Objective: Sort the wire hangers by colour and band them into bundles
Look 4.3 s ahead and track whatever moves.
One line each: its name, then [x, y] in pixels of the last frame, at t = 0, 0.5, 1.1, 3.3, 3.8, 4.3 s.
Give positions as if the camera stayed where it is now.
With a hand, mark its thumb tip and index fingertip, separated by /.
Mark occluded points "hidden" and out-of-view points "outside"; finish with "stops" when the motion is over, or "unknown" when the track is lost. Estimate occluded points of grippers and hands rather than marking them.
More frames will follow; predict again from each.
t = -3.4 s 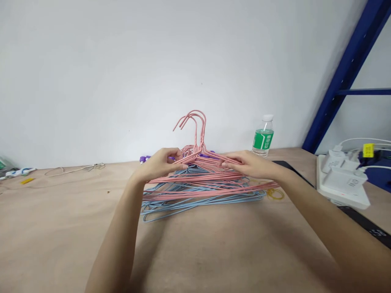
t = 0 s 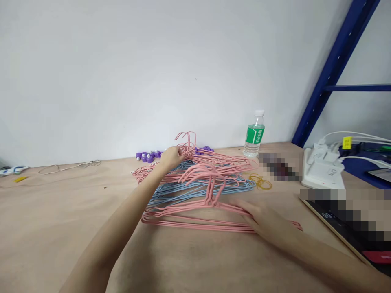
bundle of pink wire hangers: [213, 212] [213, 213] [212, 214] [200, 242] [201, 236] [197, 265]
single pink wire hanger: hidden hidden hidden [192, 192] [193, 191] [187, 209]
right hand: [244, 210]/[223, 205] [245, 210]/[224, 206] [245, 211]/[225, 205] [250, 230]/[221, 218] [243, 224]/[236, 235] [260, 253]/[243, 262]

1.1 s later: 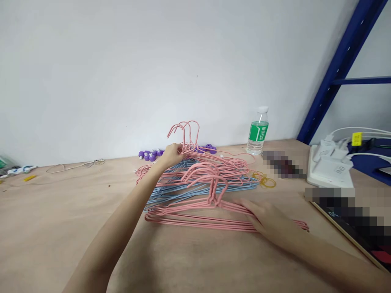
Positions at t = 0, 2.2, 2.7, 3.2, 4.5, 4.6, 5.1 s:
bundle of pink wire hangers: [215, 212] [203, 239] [204, 233] [200, 262] [206, 269] [208, 274] [202, 240]
single pink wire hanger: hidden [194, 190] [196, 190] [189, 207] [152, 192] [149, 189] hidden
right hand: [248, 209]/[228, 203] [253, 228]/[224, 216] [246, 223]/[239, 233] [264, 251]/[246, 260] [250, 264]/[230, 267] [255, 261]/[230, 264] [245, 232]/[225, 229]

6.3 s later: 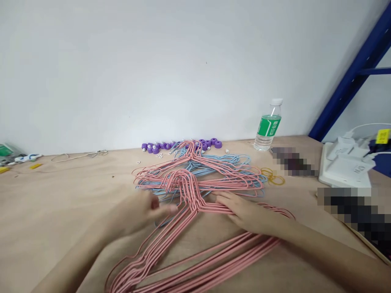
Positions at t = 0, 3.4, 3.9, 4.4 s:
bundle of pink wire hangers: [197, 228] [230, 221] stops
loose bunch of pink wire hangers: [195, 171] hidden [180, 159] hidden
left hand: [174, 205]/[151, 219] [217, 216]/[222, 203] [221, 218]/[227, 200] [220, 218]/[227, 198]

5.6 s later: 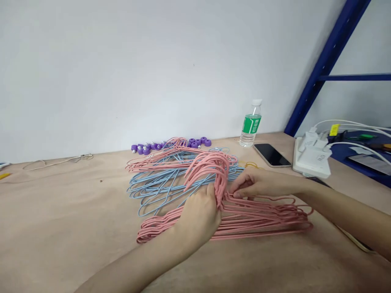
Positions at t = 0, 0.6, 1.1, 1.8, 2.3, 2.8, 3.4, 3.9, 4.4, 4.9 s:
bundle of pink wire hangers: [223, 213] [216, 222] [218, 222] [218, 218] [222, 222] [225, 241] [248, 258] [230, 232] [220, 219] [210, 206]
single pink wire hanger: hidden hidden hidden [234, 199] [237, 202] [255, 183] [201, 133] [182, 155] hidden hidden
yellow rubber band: hidden hidden hidden hidden hidden hidden hidden hidden [257, 167] [270, 161]
left hand: [209, 204]/[215, 197] [208, 217]/[219, 214] [239, 231]/[233, 215] [200, 209]/[211, 204] [204, 211]/[219, 204] [200, 235]/[222, 222] [244, 283]/[249, 269] [226, 244]/[231, 243] unknown
right hand: [231, 199]/[230, 207] [241, 231]/[216, 214] [254, 189]/[236, 185] [248, 192]/[256, 205] [250, 210]/[252, 206] [257, 172]/[259, 178] [207, 133]/[207, 139] [185, 149]/[187, 150] [261, 167]/[256, 170] [265, 159]/[268, 161]

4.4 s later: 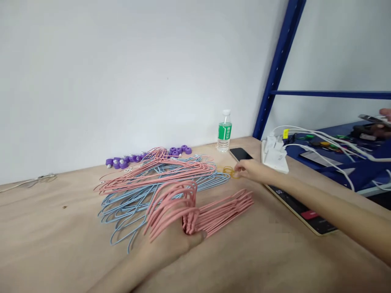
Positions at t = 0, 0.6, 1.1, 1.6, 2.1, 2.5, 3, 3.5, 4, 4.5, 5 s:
bundle of pink wire hangers: [199, 232] [189, 220] [188, 217] [173, 203] [178, 198] [181, 196] [189, 201] [179, 198] [189, 204] [191, 206] [193, 208]
yellow rubber band: [232, 172] [242, 166] [243, 166] hidden hidden hidden hidden hidden hidden [248, 162] [245, 166]
right hand: [235, 172]/[232, 175] [237, 164]/[240, 166] [238, 162]/[239, 160] [255, 158]/[239, 146] [248, 156]/[241, 146] [253, 146]/[242, 140] [249, 150]/[236, 149] [270, 152]/[248, 138] [236, 149]/[221, 140] [227, 154]/[232, 151] [224, 160]/[226, 160]

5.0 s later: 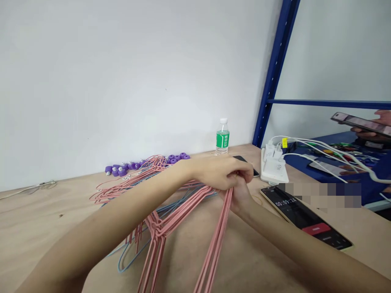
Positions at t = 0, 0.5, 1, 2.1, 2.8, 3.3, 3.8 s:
bundle of pink wire hangers: [183, 221] [186, 220] [186, 218] [187, 220] [195, 223] [191, 227] [193, 232]
yellow rubber band: [236, 178] [234, 182] [235, 185] [238, 180] [225, 179] [216, 179] [240, 194]
left hand: [230, 178]/[247, 185] [232, 176]/[238, 182] [228, 186]/[236, 184] [257, 177]/[243, 168] [185, 176]/[182, 186] [222, 171]/[216, 176] unknown
right hand: [216, 171]/[219, 171] [214, 173]/[222, 174] [213, 177]/[219, 181] [217, 174]/[222, 174] [226, 170]/[227, 160] [224, 175]/[225, 163] [231, 173]/[228, 171]

